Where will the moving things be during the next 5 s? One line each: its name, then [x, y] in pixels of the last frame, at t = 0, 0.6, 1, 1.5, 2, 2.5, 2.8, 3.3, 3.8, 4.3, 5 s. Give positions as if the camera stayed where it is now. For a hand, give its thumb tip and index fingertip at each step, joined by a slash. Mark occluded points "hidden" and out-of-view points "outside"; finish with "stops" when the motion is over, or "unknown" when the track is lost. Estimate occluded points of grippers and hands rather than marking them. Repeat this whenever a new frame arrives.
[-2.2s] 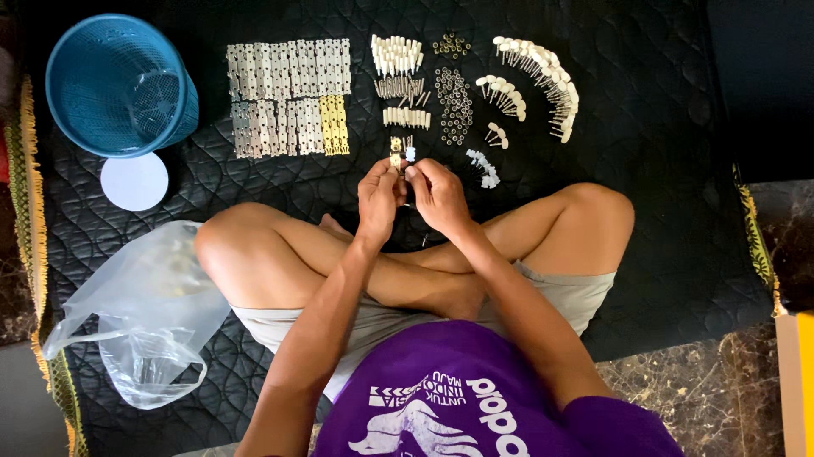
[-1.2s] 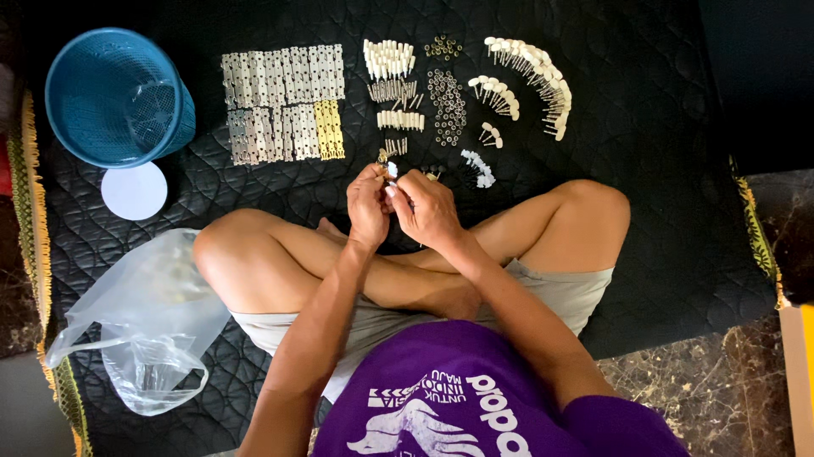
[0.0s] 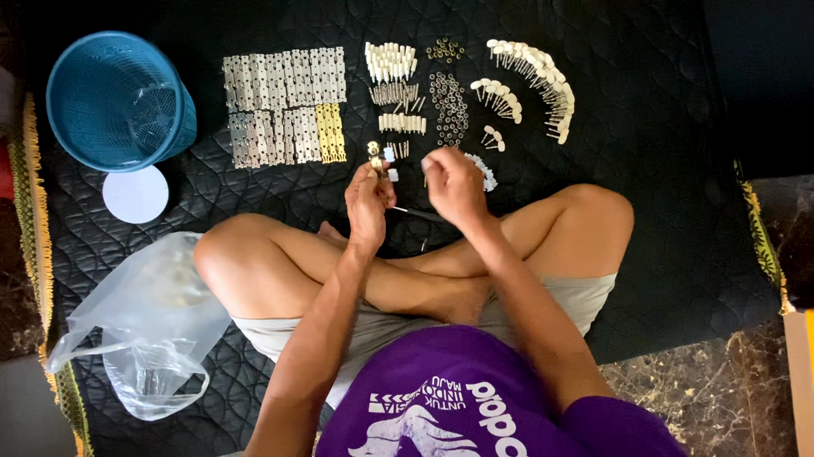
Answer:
gold guitar tuner plate with white knobs: [380, 166] [375, 166] [375, 161] [380, 158] [390, 157] [401, 173] [403, 175] [408, 180] [417, 200] stops
small metal tuner post: hidden [415, 103] [416, 104] [412, 101] [415, 140] hidden hidden hidden hidden hidden hidden
left hand: [375, 178]/[388, 171] [375, 169]/[377, 156] [377, 165]/[377, 152] [389, 171]/[379, 144] [395, 172]/[390, 150] [406, 186]/[402, 164] [408, 188]/[408, 168] [412, 192]/[406, 173] [421, 213]/[420, 198] stops
right hand: [425, 162]/[427, 168] [422, 105]/[426, 96] [419, 112]/[425, 102] [416, 108]/[423, 104] [421, 146]/[421, 135] [409, 179]/[407, 168] [409, 185]/[405, 170] [412, 185]/[407, 177] [413, 203]/[421, 204] stops

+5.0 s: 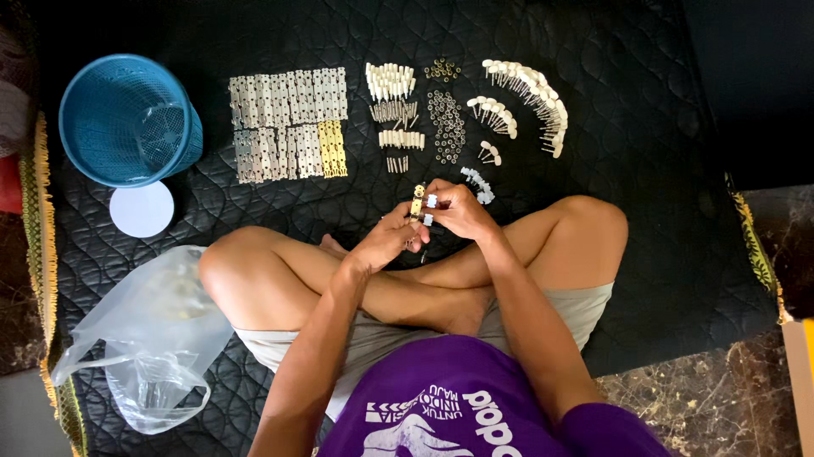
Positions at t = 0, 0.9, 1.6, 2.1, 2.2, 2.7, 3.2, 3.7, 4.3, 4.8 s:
gold guitar tuner plate with white knobs: [418, 209] [356, 177] [359, 174] [362, 176] [364, 175] [376, 173] [377, 170] [375, 171] [395, 188] [401, 194]
small brass gear: hidden hidden hidden hidden hidden hidden [439, 76] [444, 77] [425, 178] hidden
left hand: [418, 224]/[425, 209] [365, 193]/[363, 179] [365, 190]/[362, 174] [367, 189]/[363, 174] [370, 190]/[366, 174] [379, 189]/[378, 173] [379, 182]/[379, 167] [379, 183]/[380, 172] [392, 204]/[393, 189] [401, 213]/[407, 198]
right hand: [418, 214]/[424, 212] [459, 172]/[458, 165] [442, 183]/[442, 177] [440, 179]/[441, 173] [442, 165]/[441, 160] [443, 85]/[444, 84] [436, 77]/[444, 90] [446, 80]/[448, 86] [430, 174]/[428, 170] [407, 197]/[402, 199]

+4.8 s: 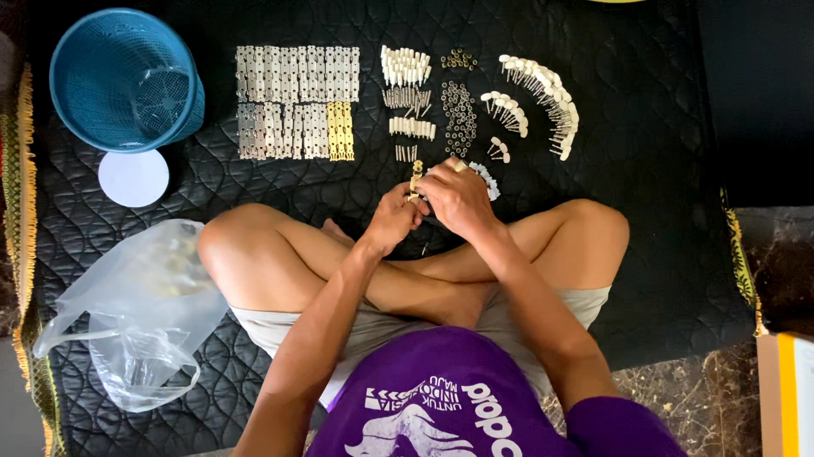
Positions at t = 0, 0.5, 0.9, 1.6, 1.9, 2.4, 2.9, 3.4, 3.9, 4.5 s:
gold guitar tuner plate with white knobs: [416, 182] [424, 198] [425, 199] [425, 207] stops
left hand: [413, 201]/[418, 186] [418, 216]/[427, 202] [420, 216]/[431, 203] stops
right hand: [425, 185]/[419, 187] [430, 196]/[431, 201] [430, 199]/[425, 201] [433, 200]/[426, 203] [434, 200]/[429, 205] [433, 201]/[435, 208] [433, 205]/[437, 209] [430, 205]/[433, 206] stops

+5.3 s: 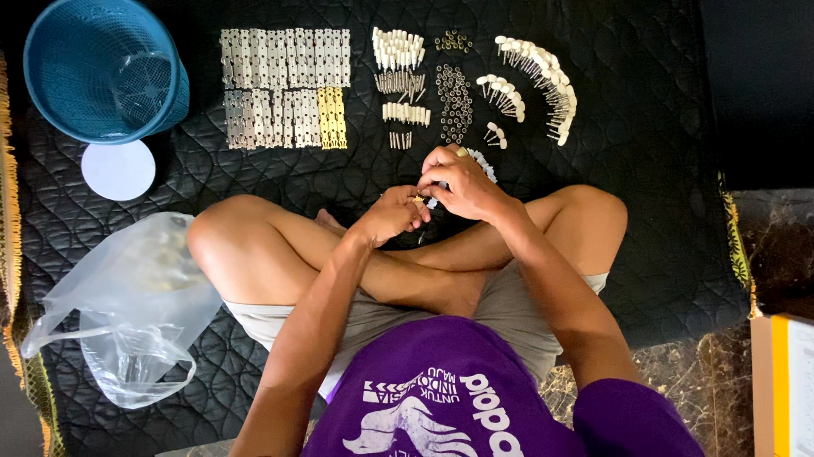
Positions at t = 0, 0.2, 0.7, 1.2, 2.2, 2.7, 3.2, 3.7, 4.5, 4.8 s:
gold guitar tuner plate with white knobs: [421, 197] [421, 197] [411, 172] [407, 169] [411, 172] [410, 172] [411, 173] [404, 167] stops
black-handled screwdriver: hidden hidden [435, 207] [433, 202] [423, 170] [422, 172] [420, 171] [414, 177] [422, 181] [429, 183]
left hand: [419, 206]/[428, 196] [417, 207]/[427, 196] [406, 193]/[414, 182] [404, 189]/[411, 181] [405, 191]/[409, 180] [403, 193]/[408, 180] [403, 190]/[405, 180] [395, 184]/[395, 168] [395, 183]/[390, 162] [395, 182]/[388, 158]
right hand: [425, 191]/[425, 192] [425, 190]/[424, 190] [441, 198]/[440, 195] [437, 218]/[438, 209] [450, 166]/[438, 172] [446, 167]/[438, 174] [439, 177]/[432, 184] [438, 181]/[435, 190] [437, 190]/[428, 187] [435, 187]/[435, 180]

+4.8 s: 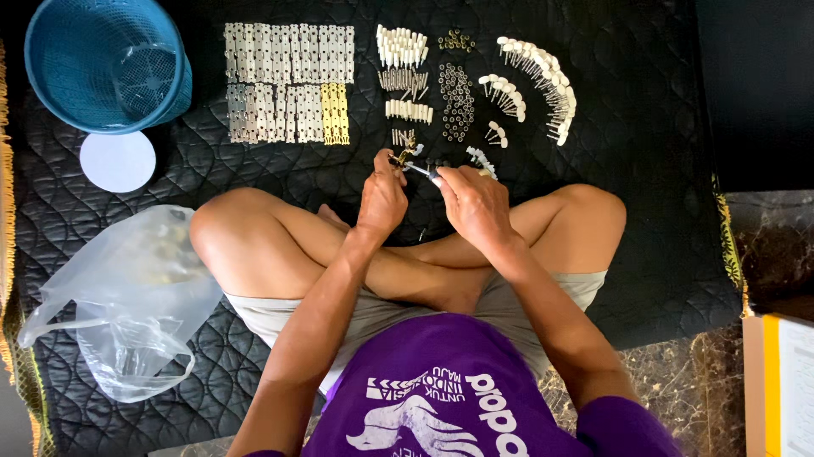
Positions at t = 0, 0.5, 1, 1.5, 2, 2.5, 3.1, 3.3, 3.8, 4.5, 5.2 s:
right hand: [438, 181]/[438, 173] [443, 183]/[443, 173] [442, 183]/[437, 175] [438, 183]/[438, 176] [435, 193]/[444, 176] [443, 184]/[436, 201] [438, 191]/[443, 181] [447, 182]/[438, 194] [433, 192]/[441, 176] [442, 185]/[436, 199] [438, 189]/[438, 188]

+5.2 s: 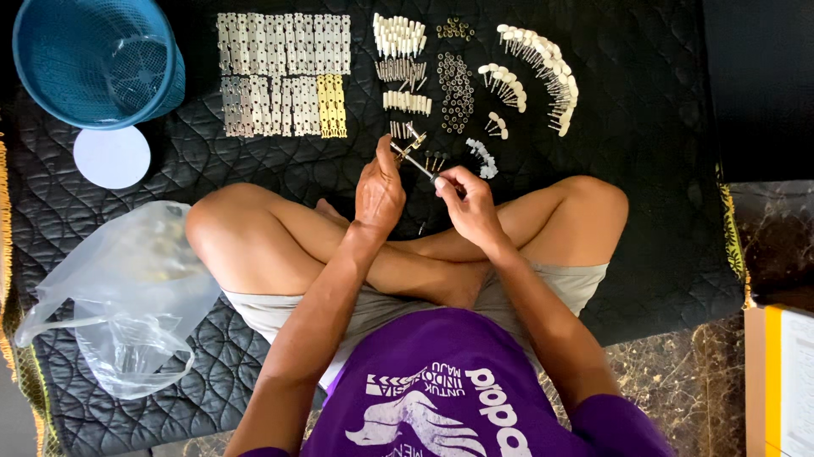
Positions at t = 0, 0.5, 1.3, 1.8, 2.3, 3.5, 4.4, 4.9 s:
gold guitar tuner plate with white knobs: [410, 147] [411, 148] [411, 146] [412, 149] [413, 148] [394, 137] [388, 152] [390, 153]
black-handled screwdriver: [434, 178] [433, 176] [433, 178] [435, 183] [433, 184] [441, 170] [411, 203] [411, 202]
left hand: [389, 170]/[385, 134] [391, 171]/[387, 135] [390, 170]/[387, 134] [393, 171]/[388, 137] [392, 169]/[388, 135] [385, 158]/[391, 133] [385, 152]/[412, 146] [385, 152]/[408, 155]
right hand: [438, 183]/[438, 182] [440, 178]/[435, 183] [434, 184]/[439, 180] [431, 184]/[441, 178] [437, 175]/[429, 192] [447, 173]/[434, 176] [409, 211]/[405, 197] [409, 213]/[406, 196]

